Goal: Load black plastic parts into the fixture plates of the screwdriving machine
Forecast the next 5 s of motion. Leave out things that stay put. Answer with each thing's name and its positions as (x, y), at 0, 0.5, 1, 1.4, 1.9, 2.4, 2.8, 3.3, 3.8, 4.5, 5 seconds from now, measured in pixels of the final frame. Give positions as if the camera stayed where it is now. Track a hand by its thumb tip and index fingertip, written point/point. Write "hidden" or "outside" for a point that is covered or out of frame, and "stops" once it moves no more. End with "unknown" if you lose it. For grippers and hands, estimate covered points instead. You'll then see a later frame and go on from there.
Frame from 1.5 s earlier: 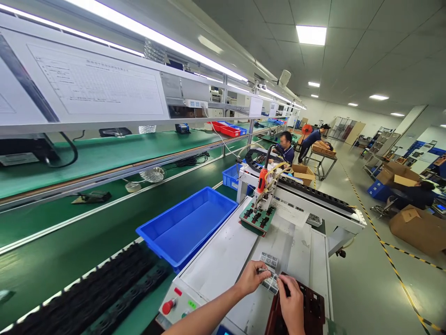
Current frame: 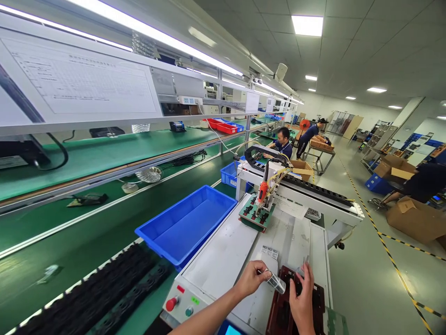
white sheet of sticker labels: (275, 281) (275, 280) (275, 282) (275, 284) (275, 286) (289, 291) stops
black plastic part: (296, 282) (293, 280) (294, 283) (294, 286) (295, 288) (285, 301) (280, 296) (280, 300) (286, 305) (285, 304) (274, 300)
left hand: (273, 273)/(268, 279) (270, 271)/(266, 277) (269, 267)/(266, 276) (269, 272)/(264, 279) (270, 275)/(267, 274) (282, 326)/(291, 293) (284, 320)/(279, 279) (276, 317)/(278, 274) (280, 318)/(278, 272) (282, 320)/(278, 271) (271, 319)/(279, 279)
right hand: (294, 280)/(304, 265) (291, 279)/(302, 265) (299, 280)/(314, 264) (300, 286)/(317, 268) (300, 291)/(316, 272) (302, 283)/(322, 265) (313, 302)/(336, 285) (312, 318)/(330, 293) (302, 317)/(326, 292) (295, 320)/(322, 297) (287, 293)/(307, 274)

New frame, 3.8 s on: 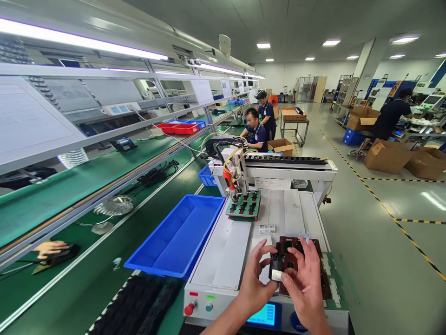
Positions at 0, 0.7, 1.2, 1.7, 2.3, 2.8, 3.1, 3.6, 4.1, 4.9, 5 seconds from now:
black plastic part: (277, 265) (276, 265) (271, 265) (263, 283) (272, 302) (258, 274) (260, 273) (260, 276) (258, 275) (247, 302) (247, 301)
black plastic part: hidden hidden hidden hidden (278, 271) (273, 267) (275, 266) (276, 267) (273, 267) (267, 278) (268, 277)
left hand: (277, 276)/(265, 243) (277, 277)/(264, 242) (272, 280)/(271, 248) (270, 262)/(266, 269) (272, 291)/(288, 271) (275, 281)/(273, 257) (273, 275)/(273, 256) (276, 278)/(275, 257) (276, 279)/(273, 256) (245, 292)/(266, 258) (240, 289)/(265, 257)
right hand: (290, 269)/(308, 242) (286, 274)/(304, 247) (282, 255)/(295, 234) unknown

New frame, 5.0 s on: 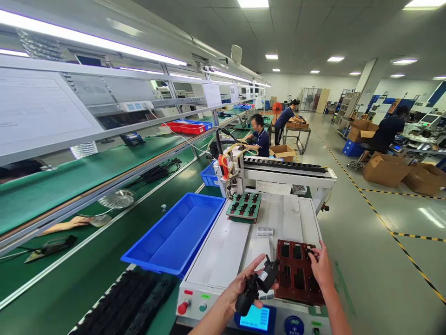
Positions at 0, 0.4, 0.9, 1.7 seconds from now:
black plastic part: (245, 299) (266, 303) (267, 310) (262, 305)
black plastic part: (311, 254) (286, 272) (276, 280) (269, 271)
left hand: (240, 285)/(264, 258) (274, 289)/(283, 273) (279, 305)/(288, 282) (269, 293)/(275, 273)
right hand: (311, 250)/(319, 241) (298, 252)/(307, 238) (285, 257)/(294, 247) (285, 266)/(282, 276)

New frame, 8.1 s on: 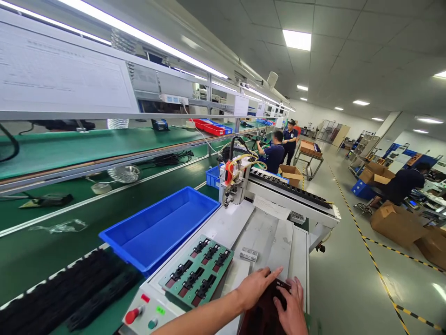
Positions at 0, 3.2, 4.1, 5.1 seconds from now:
black plastic part: hidden outside outside (255, 321)
left hand: (257, 303)/(282, 269) outside outside/(275, 332) (233, 320)/(233, 330)
right hand: (280, 298)/(277, 288) outside outside outside

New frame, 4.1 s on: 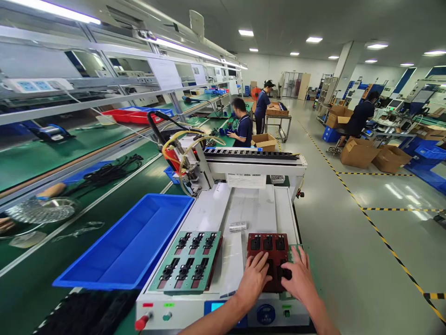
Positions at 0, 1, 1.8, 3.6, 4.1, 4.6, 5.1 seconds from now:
white sheet of sticker labels: (233, 262) (233, 262) (233, 262) (233, 262) (233, 262) (232, 259) (226, 250)
green slotted cover plate: (308, 268) (293, 248) (265, 261) (258, 219) stops
green slotted cover plate: (187, 261) (187, 261) (187, 261) (188, 265) (152, 261) (140, 257) (144, 252)
black plastic part: (269, 270) (247, 224) stops
left hand: (272, 278)/(273, 266) (232, 277)/(235, 283) (258, 274)/(263, 243) (150, 275)/(166, 270) (120, 259)/(125, 258) (145, 249)/(150, 243) (223, 256)/(226, 257)
right hand: (287, 278)/(281, 270) (318, 249)/(315, 261) (268, 228)/(273, 218) unknown

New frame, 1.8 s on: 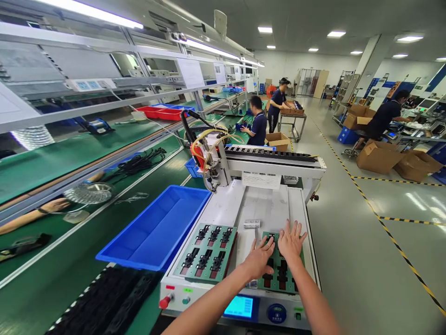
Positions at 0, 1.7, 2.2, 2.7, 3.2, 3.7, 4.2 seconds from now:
green slotted cover plate: (280, 263) (276, 220) stops
green slotted cover plate: (207, 251) (209, 257) (179, 250) (169, 245) (171, 241) stops
left hand: (272, 275)/(278, 245) (175, 262)/(187, 260) (152, 245)/(155, 244) (172, 238)/(175, 233) (241, 253)/(242, 254) (240, 252)/(239, 255) (239, 251)/(235, 256)

